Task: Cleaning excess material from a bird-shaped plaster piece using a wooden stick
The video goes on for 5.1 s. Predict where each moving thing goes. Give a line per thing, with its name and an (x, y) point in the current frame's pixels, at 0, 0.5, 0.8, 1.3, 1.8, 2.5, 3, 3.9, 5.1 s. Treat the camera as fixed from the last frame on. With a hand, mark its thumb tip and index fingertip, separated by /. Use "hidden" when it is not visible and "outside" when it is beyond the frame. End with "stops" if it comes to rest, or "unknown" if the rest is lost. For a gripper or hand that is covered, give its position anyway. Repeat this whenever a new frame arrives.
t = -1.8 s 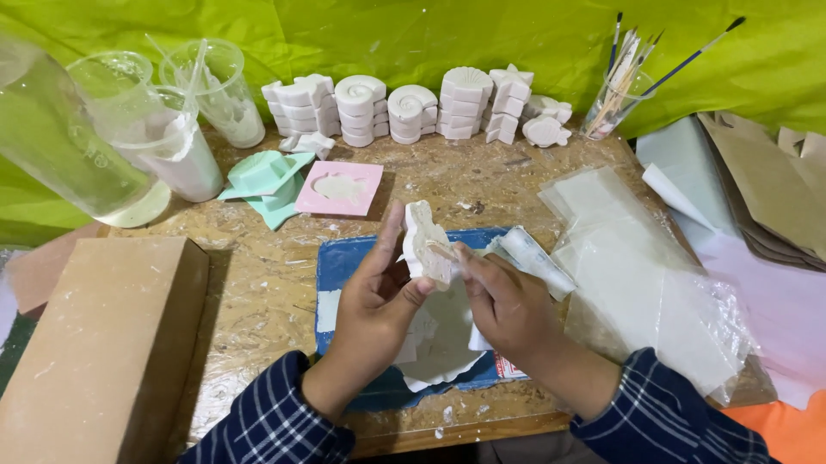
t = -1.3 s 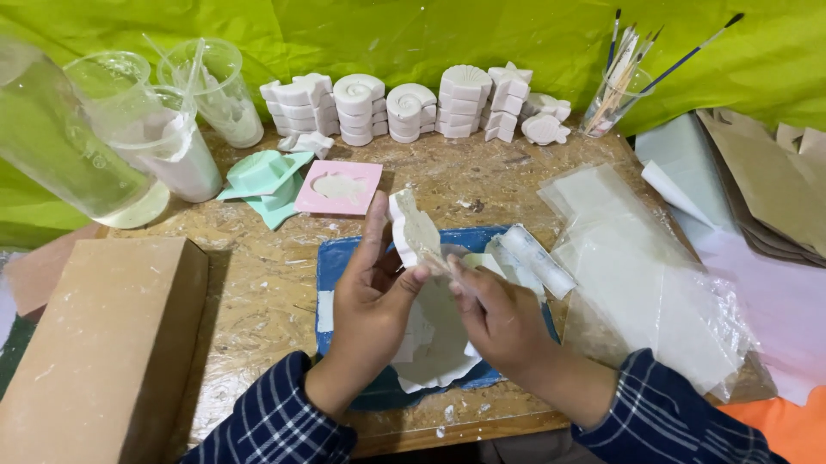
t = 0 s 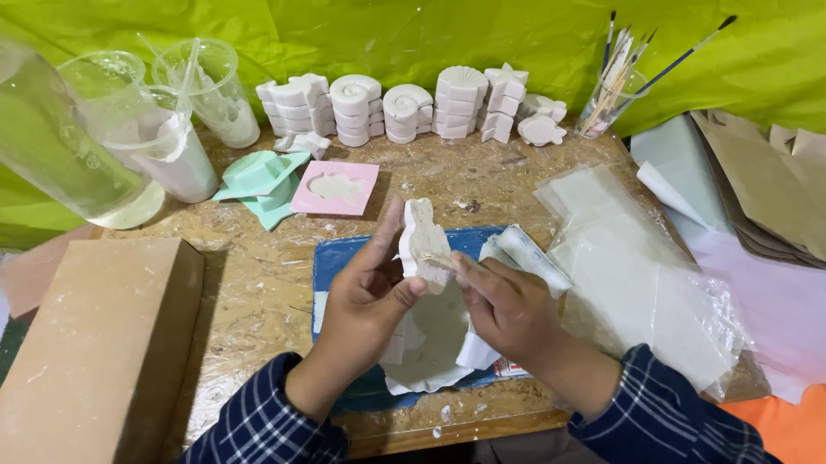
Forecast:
white bird-shaped plaster piece: (425, 245) (439, 257) (418, 238) (434, 263) (421, 260) (426, 276) (408, 284) stops
flat wooden stick: (441, 262) (451, 249) (469, 240) (487, 228) (498, 231) (457, 272) (454, 251) (429, 256) (444, 243)
left hand: (424, 283)/(396, 204) (433, 292)/(418, 210) (405, 265)/(402, 203) (449, 303)/(432, 225) (431, 293)/(397, 245) (409, 274)/(434, 231) (381, 232)/(434, 252) (378, 241)/(431, 244) (381, 236)/(438, 246)
right hand: (462, 282)/(456, 262) (487, 269)/(471, 248) (491, 266)/(483, 242) (500, 260)/(504, 228) (509, 261)/(508, 245) (484, 280)/(484, 262) (485, 265)/(478, 241) (475, 278)/(448, 263) (479, 266)/(469, 238)

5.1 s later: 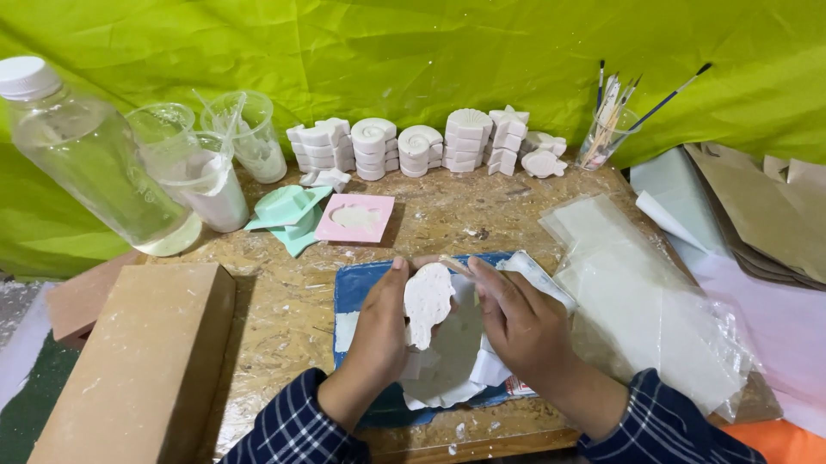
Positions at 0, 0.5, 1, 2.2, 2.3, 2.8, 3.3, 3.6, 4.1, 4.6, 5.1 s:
white bird-shaped plaster piece: (427, 302) (432, 308) (427, 304) (429, 308) (430, 307) (429, 311) (424, 309) (426, 309) (417, 313) (409, 306) (407, 306)
flat wooden stick: (456, 266) (439, 270) (439, 280) (431, 288) (431, 286) (434, 294) (429, 313) (431, 306) (441, 297) (428, 318) (429, 317)
left hand: (399, 258)/(450, 268) (406, 269)/(445, 273) (396, 267)/(435, 269) (400, 270)/(439, 280) (401, 268)/(439, 279) (399, 272)/(439, 283) (393, 273)/(433, 281) (395, 272)/(436, 280) (385, 268)/(428, 279) (375, 262)/(420, 272) (371, 265)/(415, 271)
right hand: (488, 287)/(478, 261) (481, 291)/(458, 273) (483, 304)/(451, 282) (478, 309)/(448, 290) (481, 309)/(448, 291) (475, 311)/(453, 295) (476, 320)/(447, 311) (477, 314)/(451, 306) (479, 309)/(461, 296) (469, 324)/(448, 314) (471, 321)/(448, 313)

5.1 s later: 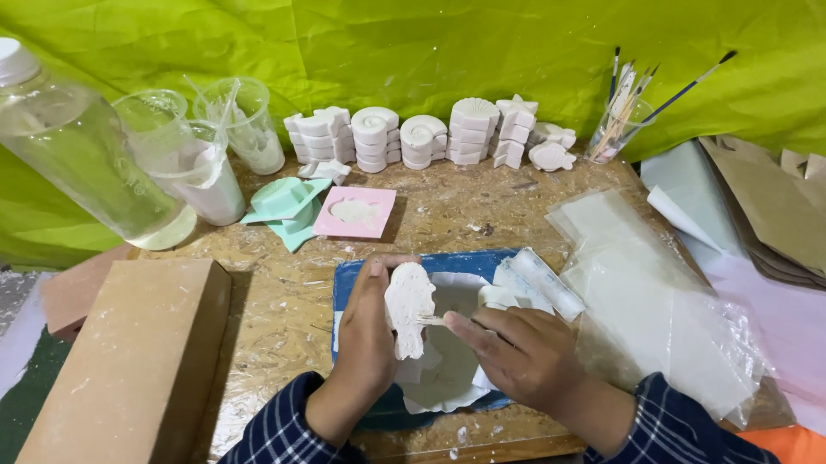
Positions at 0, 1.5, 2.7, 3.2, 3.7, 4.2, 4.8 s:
white bird-shaped plaster piece: (409, 308) (403, 302) (393, 284) (403, 290) (406, 293) (407, 293) (412, 300)
flat wooden stick: (432, 320) (422, 326) (418, 328) (418, 328) (414, 331) (413, 331) (419, 317)
left hand: (372, 266)/(418, 271) (364, 269)/(406, 269) (352, 256)/(390, 248) (361, 261)/(402, 259) (362, 266)/(403, 261) (361, 266)/(403, 261) (373, 271)/(412, 266)
right hand: (476, 324)/(452, 317) (461, 340)/(444, 327) (457, 338)/(441, 325) (460, 339)/(439, 326) (458, 340)/(437, 328) (459, 338)/(433, 328) (465, 330)/(442, 320)

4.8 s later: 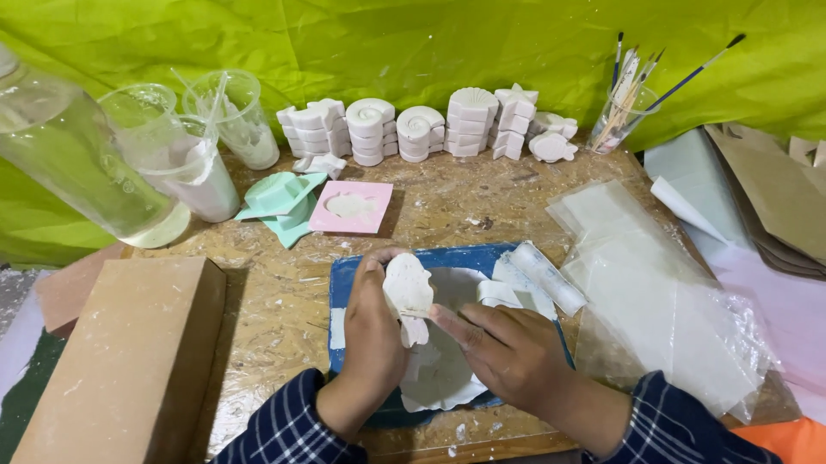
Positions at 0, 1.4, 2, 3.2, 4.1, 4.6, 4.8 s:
white bird-shaped plaster piece: (408, 295) (412, 310) (417, 312) stops
flat wooden stick: (416, 312) (434, 294) (437, 284) (417, 322) (418, 324) (436, 282) (434, 278)
left hand: (367, 265)/(407, 260) (376, 266)/(422, 273) (384, 267)/(427, 280) (381, 267)/(421, 278) (382, 268)/(419, 279) (392, 268)/(428, 282) (386, 267)/(421, 277)
right hand: (462, 325)/(439, 315) (473, 306)/(457, 292) (473, 301)/(459, 285) (460, 334)/(439, 320) (464, 328)/(440, 318) (473, 303)/(454, 284) (475, 297)/(454, 275)

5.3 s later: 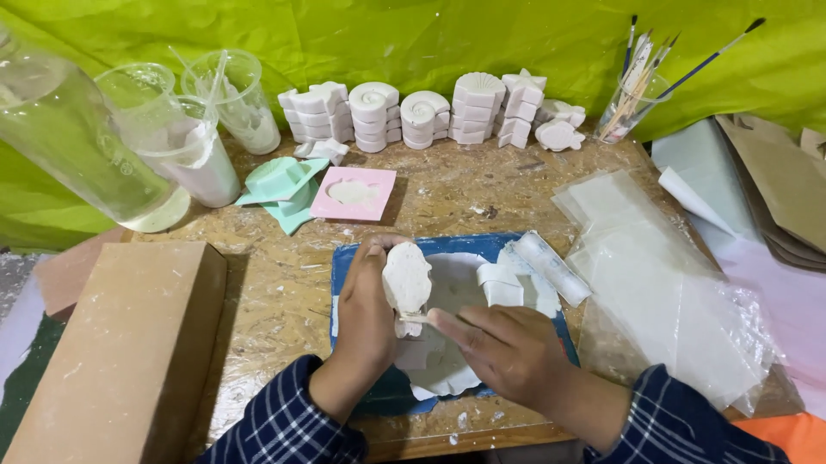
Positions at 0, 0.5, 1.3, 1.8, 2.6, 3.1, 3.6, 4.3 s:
white bird-shaped plaster piece: (407, 285) (424, 270) (429, 254) (425, 259) (426, 258) (418, 248) (419, 243) (425, 245)
flat wooden stick: (414, 318) (433, 291) (445, 257) (443, 284) (454, 253) (439, 286) stops
left hand: (373, 249)/(410, 259) (378, 233)/(426, 232) (385, 215)/(423, 220) (391, 218)/(428, 224) (393, 220)/(427, 227) (380, 216)/(419, 220) (384, 212)/(418, 216) (390, 211)/(427, 214)
right hand: (454, 327)/(438, 316) (473, 301)/(452, 284) (472, 272)/(469, 264) (463, 304)/(463, 286) (474, 273)/(474, 257) (460, 299)/(462, 283) (461, 301)/(463, 289) (461, 294)/(462, 281)

